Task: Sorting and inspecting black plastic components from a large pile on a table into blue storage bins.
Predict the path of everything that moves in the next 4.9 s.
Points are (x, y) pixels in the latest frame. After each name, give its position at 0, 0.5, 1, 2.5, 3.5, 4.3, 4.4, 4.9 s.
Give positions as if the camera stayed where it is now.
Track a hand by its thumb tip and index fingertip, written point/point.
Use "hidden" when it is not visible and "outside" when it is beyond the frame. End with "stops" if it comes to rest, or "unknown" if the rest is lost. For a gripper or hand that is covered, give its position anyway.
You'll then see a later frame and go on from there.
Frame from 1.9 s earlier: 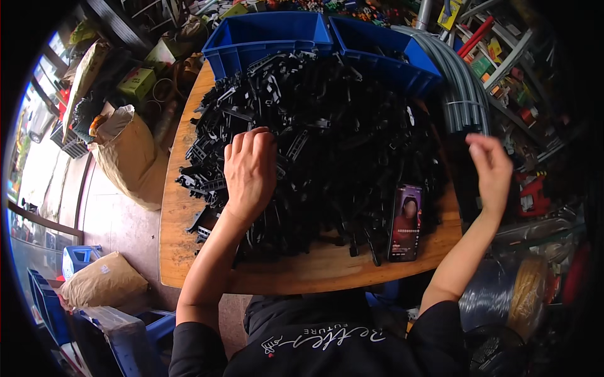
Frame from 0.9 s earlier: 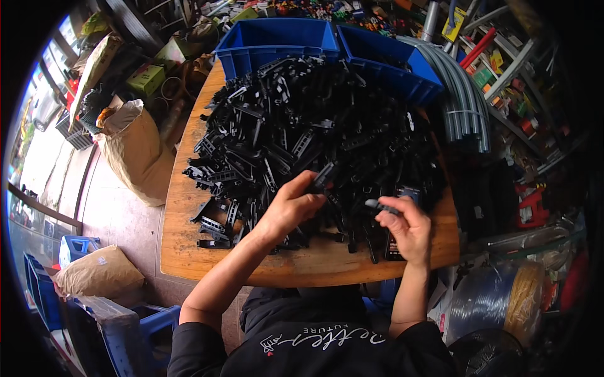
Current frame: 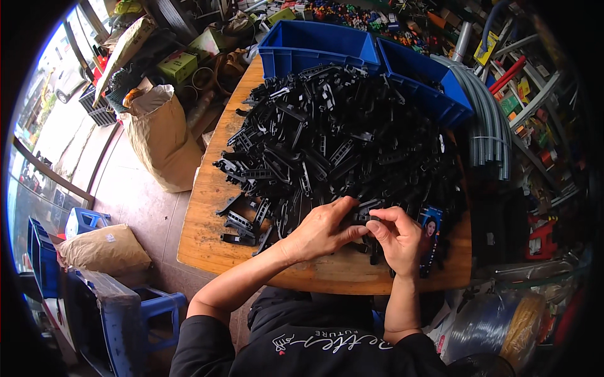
long black plastic part: (361, 211) (365, 224) (368, 232) hidden hidden hidden hidden hidden
small black plastic clip: (367, 220) (369, 228) (371, 236) hidden hidden hidden hidden hidden
long black plastic part: hidden hidden hidden (316, 156) (371, 223) (374, 231) (374, 229) hidden
left hand: (362, 230)/(356, 208) (366, 242)/(355, 226) (365, 249)/(358, 228) (331, 162)/(325, 146) (374, 246)/(354, 230) (372, 250)/(360, 237) (373, 247)/(361, 232) (277, 156)/(285, 147)
right hand: (369, 223)/(374, 213) (370, 234)/(375, 211) (366, 240)/(375, 221) (465, 224)/(465, 209) (373, 238)/(384, 226) (371, 245)/(380, 229) (371, 241)/(380, 225) (483, 78)/(486, 75)

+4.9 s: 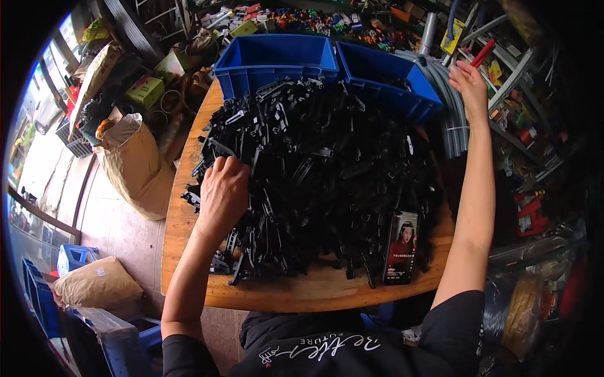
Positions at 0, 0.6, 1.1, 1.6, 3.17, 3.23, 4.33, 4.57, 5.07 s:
long black plastic part: (223, 150) (274, 202) (308, 215) (319, 224) (378, 153) (412, 95) hidden hidden hidden
small black plastic clip: hidden hidden hidden (337, 242) (373, 158) (409, 98) hidden hidden hidden
left hand: (238, 184)/(244, 173) (262, 202)/(262, 197) (298, 214)/(306, 211) (321, 244)/(323, 234) (291, 235)/(292, 194) (246, 200)/(255, 169) (247, 190)/(251, 188) (248, 191)/(252, 189) (242, 194)/(246, 191)
right hand: (448, 70)/(451, 66) (440, 194)/(444, 187) (433, 189)/(437, 181) (348, 244)/(353, 241) (373, 177)/(383, 164) (413, 104)/(422, 93) (422, 249)/(429, 237) (428, 244)/(432, 236) (432, 229)/(438, 210)

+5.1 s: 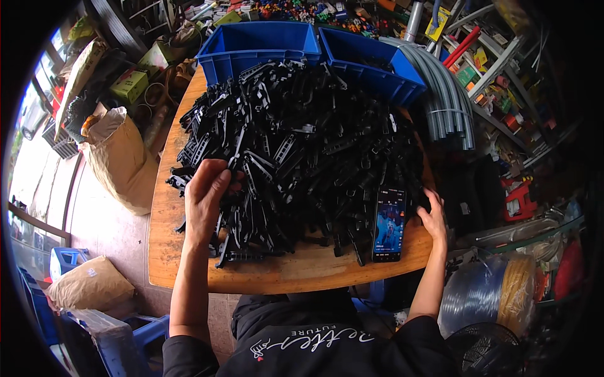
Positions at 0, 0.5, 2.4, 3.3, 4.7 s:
smartphone: (389, 224) (389, 224) (388, 224) (384, 213) (382, 211)
long black plastic part: (230, 172) (222, 176) (313, 234) (339, 250) (314, 213)
left hand: (226, 171)/(229, 169) (212, 167)/(219, 167) (313, 247)/(312, 233) (331, 261)/(335, 244) (314, 228)/(313, 208)
right hand: (420, 206)/(425, 188) (422, 212)/(429, 208) (375, 245)/(404, 225) (362, 245)/(399, 218) (326, 227)/(331, 210)

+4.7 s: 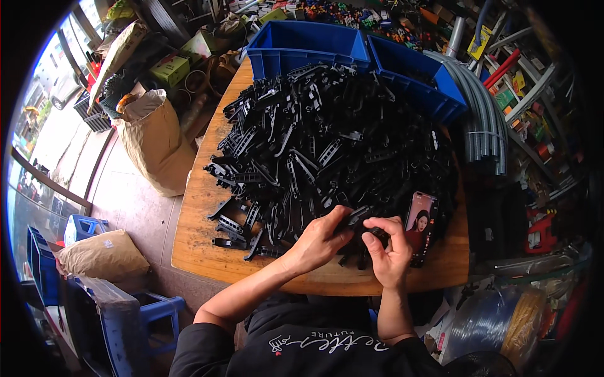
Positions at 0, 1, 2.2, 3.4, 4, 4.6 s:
small black plastic clip: (377, 233) (362, 233) hidden hidden hidden hidden
long black plastic part: hidden hidden hidden (340, 212) (355, 216) (356, 228)
small black plastic clip: hidden hidden hidden (357, 216) (357, 228) (360, 233)
left hand: (350, 235)/(352, 215) (358, 247)/(351, 231) (280, 165)/(281, 153) (346, 211)/(353, 215) (348, 235)/(346, 221) (353, 246)/(338, 237)
right hand: (363, 235)/(370, 220) (357, 241)/(364, 217) (376, 208)/(380, 193) (358, 219)/(361, 210) (367, 230)/(370, 222) (359, 239)/(366, 217)

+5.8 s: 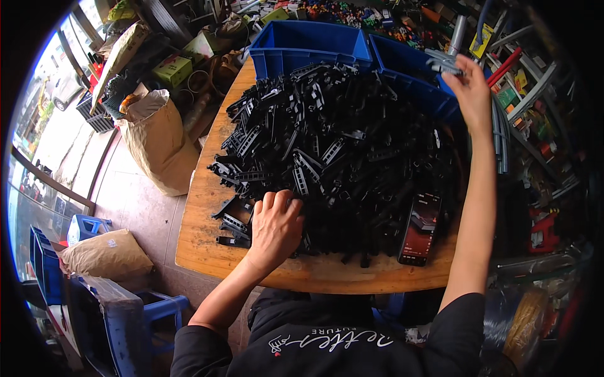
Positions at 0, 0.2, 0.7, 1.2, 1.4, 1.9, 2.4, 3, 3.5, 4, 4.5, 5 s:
long black plastic part: hidden (295, 204) (302, 193) (344, 215) (345, 220) (350, 236) (356, 234) (397, 142) hidden hidden hidden hidden
small black plastic clip: hidden hidden hidden (350, 227) (357, 226) (355, 239) (360, 238) (393, 146) hidden hidden hidden hidden
long black plastic part: hidden hidden hidden hidden hidden hidden hidden hidden (296, 163) (318, 187) (332, 203) (344, 218)
left hand: (298, 221)/(296, 202) (294, 212)/(290, 200) (297, 178)/(310, 182) (342, 236)/(338, 218) (352, 239)/(333, 228) (355, 252)/(339, 242) (352, 256)/(347, 232) (314, 212)/(316, 187) (290, 185)/(294, 164) (311, 191)/(318, 187) (332, 221)/(336, 206) (346, 237)/(329, 226)
right hand: (441, 76)/(451, 63) (419, 120)/(426, 107) (359, 209)/(357, 203) (352, 233)/(356, 219) (349, 233)/(356, 218) (352, 244)/(357, 223) (353, 247)/(360, 220) (403, 151)/(413, 141) (350, 245)/(346, 238) (339, 252)/(337, 243) (354, 230)/(358, 215) (344, 231)/(354, 196)

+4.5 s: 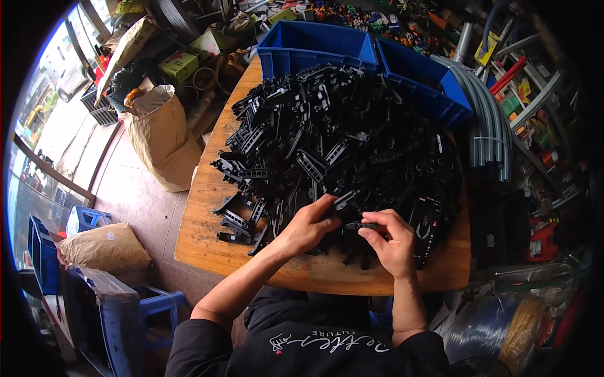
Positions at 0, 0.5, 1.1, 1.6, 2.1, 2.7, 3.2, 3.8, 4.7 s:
long black plastic part: (340, 203) (351, 218) (361, 239) hidden hidden hidden hidden hidden hidden
small black plastic clip: (362, 226) (359, 225) (365, 242) hidden hidden hidden hidden hidden hidden
long black plastic part: hidden hidden hidden hidden hidden (311, 154) (357, 205) (359, 205) (365, 226)
small black plastic clip: hidden hidden hidden hidden hidden (376, 204) (371, 216) (359, 217) (369, 230)
left hand: (339, 220)/(343, 206) (352, 237)/(336, 225) (355, 254)/(345, 241) (309, 161)/(315, 155) (314, 147)/(313, 142) (312, 173)/(322, 166) (351, 216)/(359, 200) (347, 202)/(356, 216) (363, 246)/(352, 231)
right hand: (361, 230)/(365, 216) (351, 231)/(363, 196) (357, 248)/(361, 227) (436, 94)/(442, 82) (363, 236)/(361, 229) (375, 208)/(377, 191) (374, 221)/(378, 203) (370, 225)/(370, 213) (362, 240)/(369, 213)

